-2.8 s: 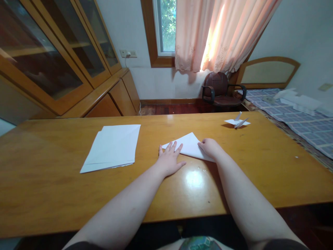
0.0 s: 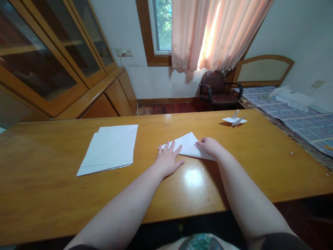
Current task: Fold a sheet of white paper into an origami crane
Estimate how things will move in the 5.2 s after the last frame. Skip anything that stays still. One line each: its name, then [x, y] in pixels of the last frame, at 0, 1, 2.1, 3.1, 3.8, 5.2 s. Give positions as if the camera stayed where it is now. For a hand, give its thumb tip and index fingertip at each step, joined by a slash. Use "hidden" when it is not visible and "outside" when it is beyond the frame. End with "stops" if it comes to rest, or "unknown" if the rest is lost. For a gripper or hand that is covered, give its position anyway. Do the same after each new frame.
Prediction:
right hand: [197, 143]/[200, 146] [191, 137]/[195, 138] [191, 135]/[196, 137] stops

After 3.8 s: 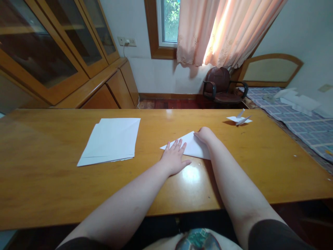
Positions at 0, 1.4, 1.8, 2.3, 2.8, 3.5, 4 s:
white folding paper: [192, 146] [192, 145] [193, 142] [193, 144] [192, 145] [186, 140] [181, 136]
right hand: [195, 133]/[199, 134] [195, 133]/[200, 134] [179, 155]/[180, 148] [182, 166]/[183, 154] [197, 167]/[198, 161] [230, 169]/[231, 175] [202, 156]/[200, 148]

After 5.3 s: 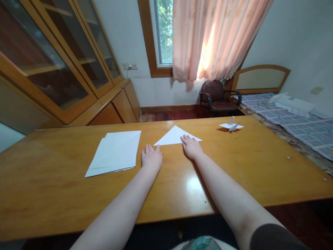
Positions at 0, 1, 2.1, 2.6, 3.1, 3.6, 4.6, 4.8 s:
left hand: [161, 152]/[158, 145] [180, 153]/[179, 143] stops

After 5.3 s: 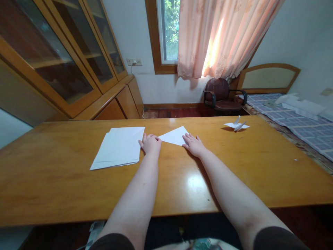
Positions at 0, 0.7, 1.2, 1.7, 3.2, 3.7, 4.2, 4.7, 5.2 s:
white folding paper: [179, 137] [180, 137] [181, 137] [181, 137] [180, 136] [181, 136] [183, 141] [184, 141] [188, 141]
left hand: [157, 139]/[159, 141] [151, 137]/[153, 136] [168, 141]/[165, 136] [169, 143]/[167, 135] [173, 141]/[174, 142] [180, 149]/[181, 141] [172, 144]/[167, 136] [170, 143]/[166, 132] [169, 145]/[175, 141]
right hand: [182, 145]/[183, 136] [184, 146]/[184, 137] [187, 145]/[191, 136] [190, 142]/[191, 131] [198, 137]/[193, 136] [180, 148]/[178, 139] [193, 139]/[200, 132] [195, 138]/[202, 128] [201, 135]/[203, 128]

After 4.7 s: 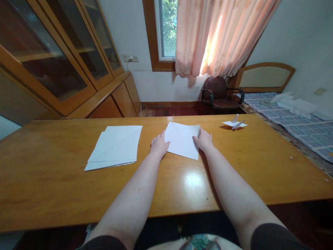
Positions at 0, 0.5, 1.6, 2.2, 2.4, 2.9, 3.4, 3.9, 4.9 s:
left hand: [168, 141]/[164, 131] [167, 143]/[173, 140] [161, 133]/[160, 132] [181, 152]/[180, 141] [180, 152]/[180, 141] [179, 149]/[185, 145] [183, 154]/[186, 147] [172, 140]/[158, 129] [166, 140]/[162, 134]
right hand: [193, 136]/[200, 126] [200, 133]/[202, 126] [192, 134]/[196, 139] [193, 137]/[195, 140] [193, 138]/[195, 141] [192, 136]/[194, 140] [193, 135]/[194, 138] [197, 130]/[197, 133] [193, 135]/[193, 136]

